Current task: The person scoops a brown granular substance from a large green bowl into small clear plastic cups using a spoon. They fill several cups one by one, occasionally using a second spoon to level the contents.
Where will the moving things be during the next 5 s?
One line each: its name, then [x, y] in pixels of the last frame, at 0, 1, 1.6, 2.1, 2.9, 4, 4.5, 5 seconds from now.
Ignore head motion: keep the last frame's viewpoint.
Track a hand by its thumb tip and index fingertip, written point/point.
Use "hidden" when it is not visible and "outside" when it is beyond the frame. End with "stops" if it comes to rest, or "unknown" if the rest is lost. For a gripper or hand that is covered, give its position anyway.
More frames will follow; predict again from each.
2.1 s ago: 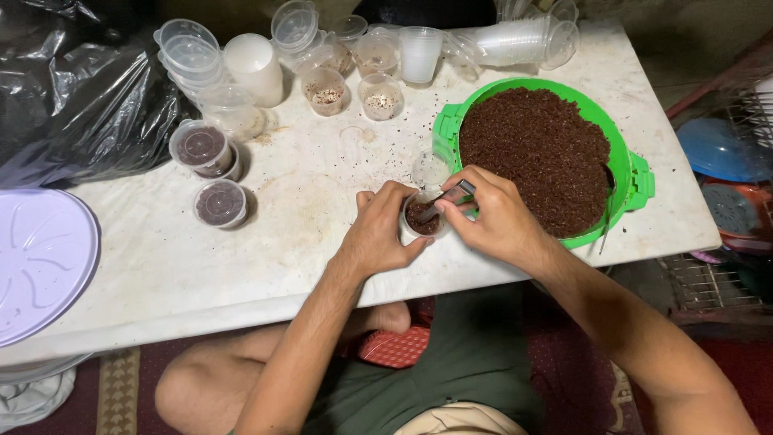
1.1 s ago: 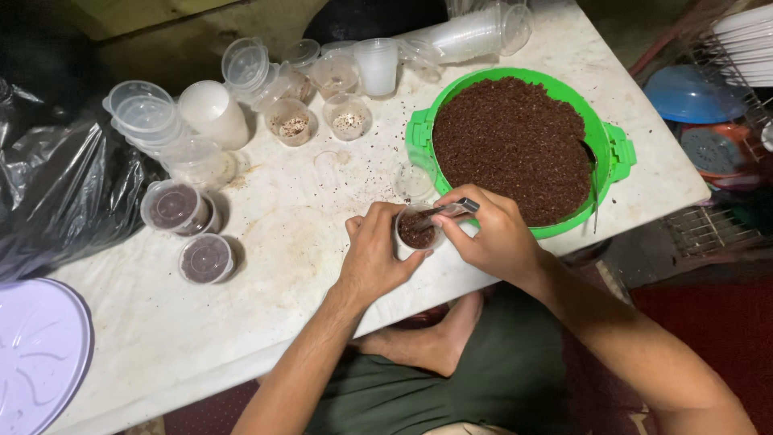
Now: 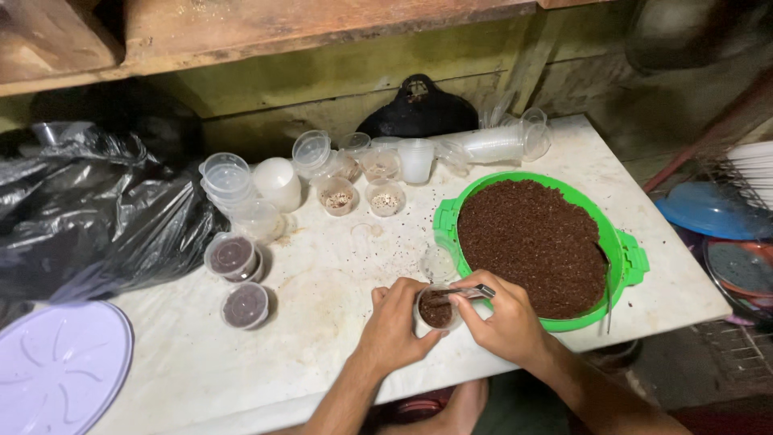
metal tweezers: [461, 291] [475, 302] [466, 299] [465, 295] [469, 295] [455, 312] [461, 298] [462, 299]
left hand: [446, 329]/[430, 292] [434, 340]/[429, 290] [439, 344]/[418, 299] [439, 343]/[417, 294] [438, 333]/[417, 290] stops
right hand: [455, 297]/[460, 289] [464, 307]/[464, 293] [456, 307]/[459, 295] [455, 300]/[458, 292] [460, 295]/[458, 292] [442, 312]/[441, 313] [451, 299]/[450, 298] [453, 302]/[450, 299]

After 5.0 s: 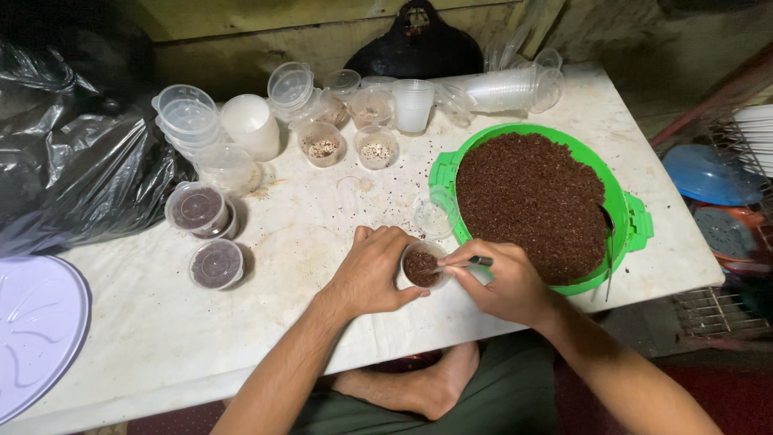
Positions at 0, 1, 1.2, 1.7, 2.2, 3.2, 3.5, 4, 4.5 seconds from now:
right hand: [450, 267]/[447, 263] [433, 269]/[430, 272] [442, 273]/[440, 275] [445, 258]/[445, 259] [440, 264]/[442, 271] [445, 264]/[445, 260] [443, 266]/[443, 262] [444, 271]/[447, 272] [452, 268]/[453, 269]

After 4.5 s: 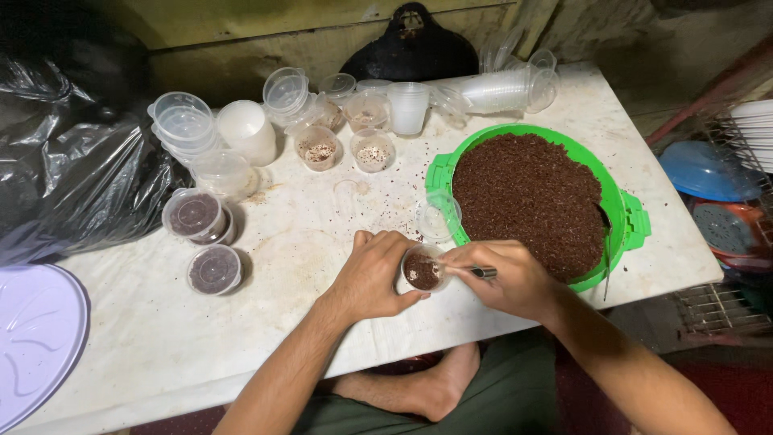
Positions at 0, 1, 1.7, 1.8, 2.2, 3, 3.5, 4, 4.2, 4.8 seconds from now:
metal tweezers: [465, 269] [464, 269] [459, 279] [459, 278] [461, 276] [461, 273] [458, 264] [448, 266] stops
right hand: [449, 269]/[450, 270] [458, 276]/[461, 267] [479, 293]/[471, 283] [477, 295]/[478, 288] [482, 294]/[472, 277] [492, 279]/[482, 286] [485, 269]/[473, 274] [474, 270]/[466, 277] stops

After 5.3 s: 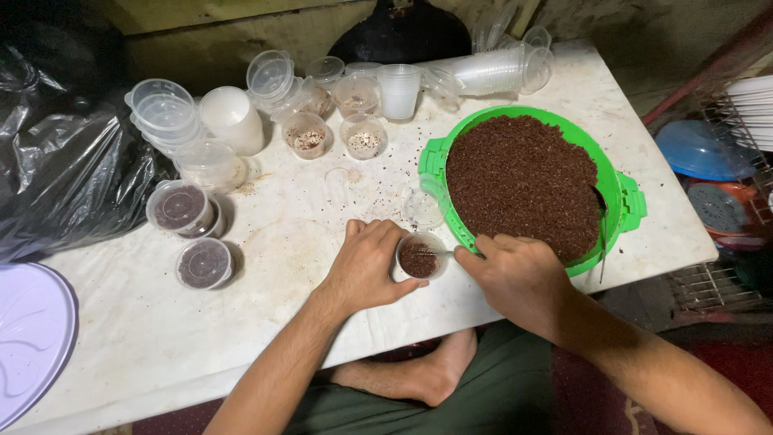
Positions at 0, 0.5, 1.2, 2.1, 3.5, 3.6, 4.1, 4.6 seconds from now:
metal tweezers: [449, 254] [456, 264] [456, 262] [457, 263] [585, 244] [576, 249] [561, 239] [549, 242]
small clear cup of soil with hinged lid: [419, 257] [420, 257] [421, 257] [421, 258] [435, 258] [429, 254] stops
left hand: [423, 282]/[408, 242] [422, 282]/[408, 242] [421, 281]/[407, 242] [424, 283]/[408, 243] [437, 259]/[410, 245] [466, 272]/[446, 252] [505, 269]/[496, 259] [503, 268]/[493, 257]
right hand: [479, 258]/[469, 264] [478, 277]/[482, 278] [476, 276]/[482, 280] [476, 277]/[478, 272] [620, 253]/[630, 273] [609, 261]/[620, 277] [572, 250]/[584, 255] [568, 260]/[562, 245]

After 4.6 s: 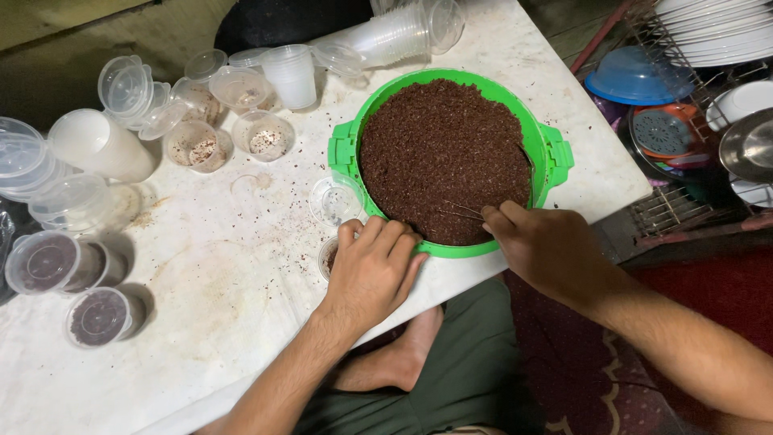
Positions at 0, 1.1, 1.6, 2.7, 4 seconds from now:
metal tweezers: [475, 214] [481, 198] [483, 190] [396, 240] [381, 257]
left hand: [425, 255]/[415, 244] [381, 232]/[385, 209] [342, 211]/[363, 186] [225, 247]/[261, 208] [355, 285]/[324, 246]
right hand: [496, 230]/[489, 215] [505, 199]/[494, 209] [508, 193]/[498, 204] [409, 242]/[405, 248] [398, 268]/[394, 251]

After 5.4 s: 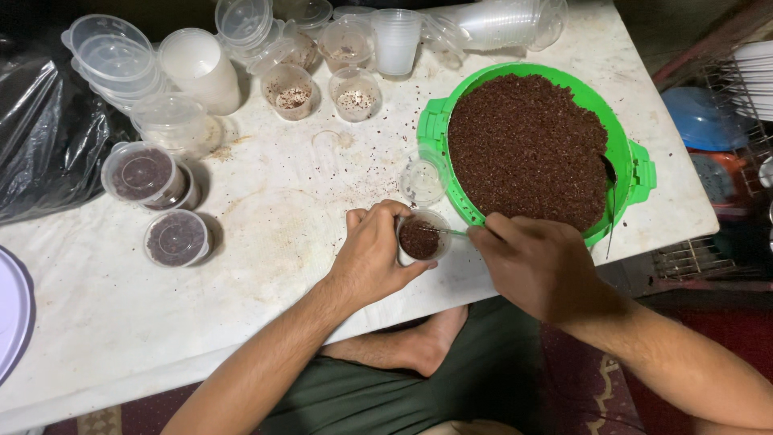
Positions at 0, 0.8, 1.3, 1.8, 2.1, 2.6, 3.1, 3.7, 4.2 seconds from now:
metal tweezers: [459, 233] [450, 241] [458, 230] [457, 249] [455, 256] [455, 248] [454, 238] [454, 231] [454, 225]
right hand: [483, 239]/[486, 245] [477, 248]/[471, 248] [493, 234]/[489, 237] [493, 254]/[478, 252] [490, 264]/[482, 264] [489, 255]/[488, 256] [478, 239]/[489, 248] [485, 235]/[479, 238] [482, 228]/[475, 230]

